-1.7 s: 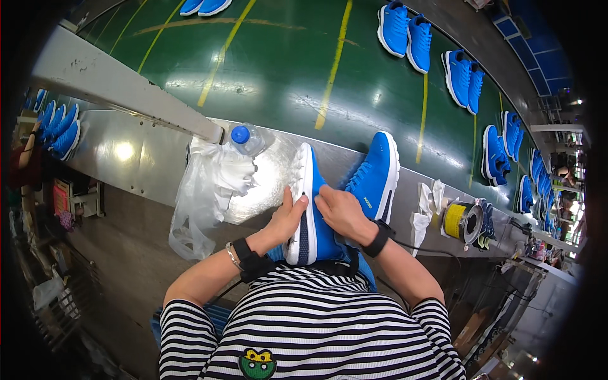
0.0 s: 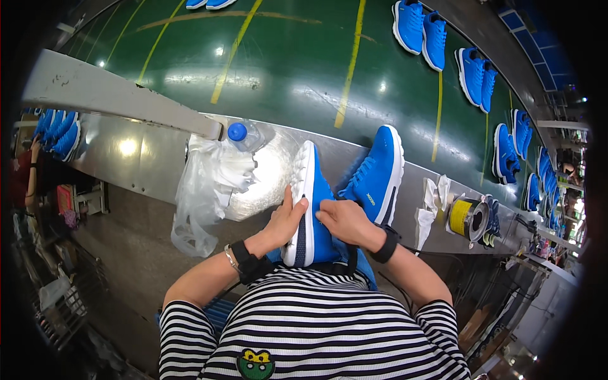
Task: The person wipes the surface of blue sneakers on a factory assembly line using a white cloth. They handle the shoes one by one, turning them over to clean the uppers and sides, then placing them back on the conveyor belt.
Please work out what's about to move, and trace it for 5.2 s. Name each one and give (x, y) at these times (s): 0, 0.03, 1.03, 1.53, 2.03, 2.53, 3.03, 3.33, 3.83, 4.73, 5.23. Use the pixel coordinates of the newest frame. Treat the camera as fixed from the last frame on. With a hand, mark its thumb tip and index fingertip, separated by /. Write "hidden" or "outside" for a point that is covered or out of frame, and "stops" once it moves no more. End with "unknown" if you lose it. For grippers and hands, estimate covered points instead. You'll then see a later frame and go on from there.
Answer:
blue sneaker with white sole: hidden hidden (309, 207) (308, 207) (304, 207) (303, 198) (305, 177) (310, 160) (335, 137) (328, 136) (311, 175)
blue sneaker with white sole: (377, 178) (377, 178) (377, 178) (377, 178) (377, 178) (377, 178) (377, 178) (383, 177) (393, 159) (387, 165) (392, 177)
small white oval eraser: hidden hidden (323, 190) (317, 187) (365, 186) (406, 186) hidden hidden hidden (408, 202) (408, 202)
right hand: (318, 207)/(327, 210) (318, 202)/(327, 206) (323, 186)/(326, 186) (315, 192)/(321, 194) (314, 202)/(318, 203) (401, 188)/(394, 188) (384, 203)/(398, 183) (394, 182)/(392, 167) (411, 159)/(392, 148) (397, 169)/(376, 158) (401, 181)/(379, 171)

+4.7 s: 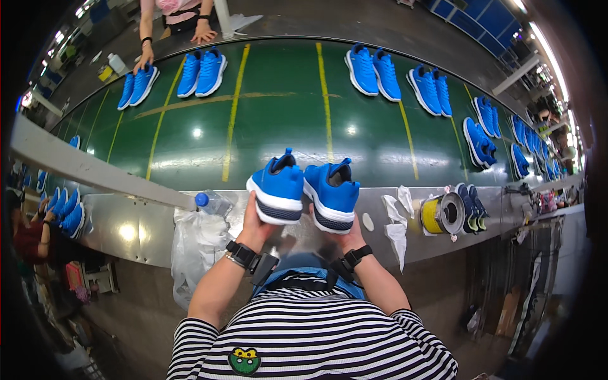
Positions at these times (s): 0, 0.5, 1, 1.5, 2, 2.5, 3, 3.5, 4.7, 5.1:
blue sneaker with white sole: (278, 188) (268, 221) (260, 215) stops
blue sneaker with white sole: (332, 195) (336, 203) (354, 202) (328, 216) (335, 208) (336, 205) (336, 205) (336, 207) (333, 211) (328, 212)
small white oval eraser: (368, 221) (368, 221) (366, 220) (370, 217) (355, 196) (353, 195) (352, 195) (354, 203) (346, 183) (366, 203)
left hand: (252, 189)/(272, 187) (260, 227)/(252, 206) (356, 208)/(341, 196) (341, 191)/(333, 201) (342, 195)/(341, 200) (345, 198)/(345, 202) (344, 198)/(345, 204) (342, 200)/(343, 204) (338, 194)/(336, 208) (326, 195)/(326, 198)
right hand: (346, 196)/(324, 194) (348, 205)/(326, 202) (359, 221)/(368, 214) (366, 217)/(364, 218) (353, 195)/(353, 199) (352, 197)/(353, 200) (352, 195)/(353, 201) (352, 199)/(355, 204) (348, 188)/(350, 192) (365, 200)/(363, 204)

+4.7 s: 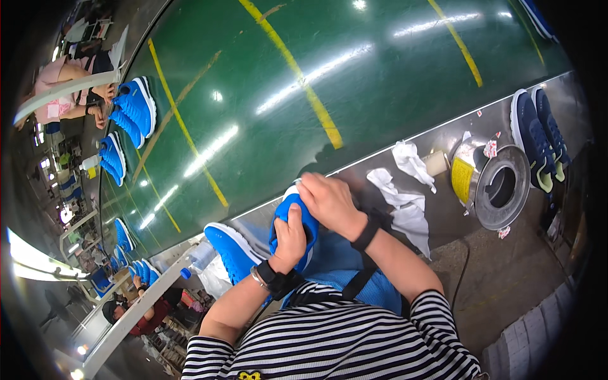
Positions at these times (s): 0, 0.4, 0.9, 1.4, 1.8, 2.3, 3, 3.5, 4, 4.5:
blue sneaker with white sole: (296, 226) (288, 234) (284, 238) (267, 245) (270, 247) (292, 236) (297, 232) (302, 228) (304, 224) (303, 222)
small white oval eraser: (298, 181) (332, 207) (290, 224) (321, 232) (342, 215) (355, 214) (372, 213) stops
white cloth: (406, 209) (406, 209) (406, 209) (406, 209) (406, 209) (412, 206) (488, 174) (404, 214) (380, 221) (380, 217)
left hand: (293, 203)/(303, 216) (269, 226)/(283, 211) (270, 225)/(284, 226) (235, 227)/(257, 216) (239, 234)/(259, 222) (273, 205)/(289, 198) (293, 187)/(305, 189) (292, 184)/(306, 186) (300, 195)/(310, 209) (302, 202)/(309, 218)
right hand: (303, 189)/(310, 191) (325, 211)/(328, 211) (286, 230)/(297, 232) (316, 238)/(317, 239) (338, 220)/(339, 212) (380, 182)/(382, 177) (494, 177)/(493, 177) (408, 224)/(409, 216) (325, 203)/(322, 200) (325, 206)/(320, 203)

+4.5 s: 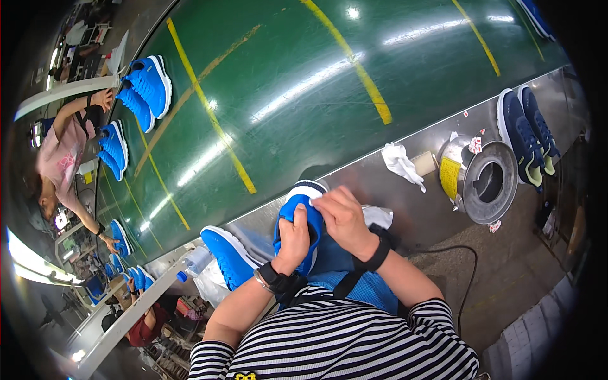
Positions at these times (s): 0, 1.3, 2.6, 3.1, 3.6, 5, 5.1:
blue sneaker with white sole: (231, 258) (231, 258) (231, 258) (231, 258) (231, 258) (252, 202) (252, 182)
blue sneaker with white sole: (300, 223) (299, 223) (280, 256) (280, 265) (274, 281) (292, 194) (292, 168)
white cloth: (375, 217) (375, 212) (323, 264) (304, 288) (398, 233) (367, 274) (367, 274)
left hand: (299, 203)/(306, 219) (300, 207)/(309, 216) (270, 261)/(284, 243) (271, 270)/(285, 253) (265, 292)/(276, 268) (251, 258)/(250, 239) (256, 259)/(254, 240)
right hand: (322, 207)/(317, 203) (315, 204)/(312, 201) (303, 262)/(305, 256) (315, 256)/(318, 256) (397, 180)/(396, 166) (287, 243)/(294, 189) (291, 225)/(297, 172)

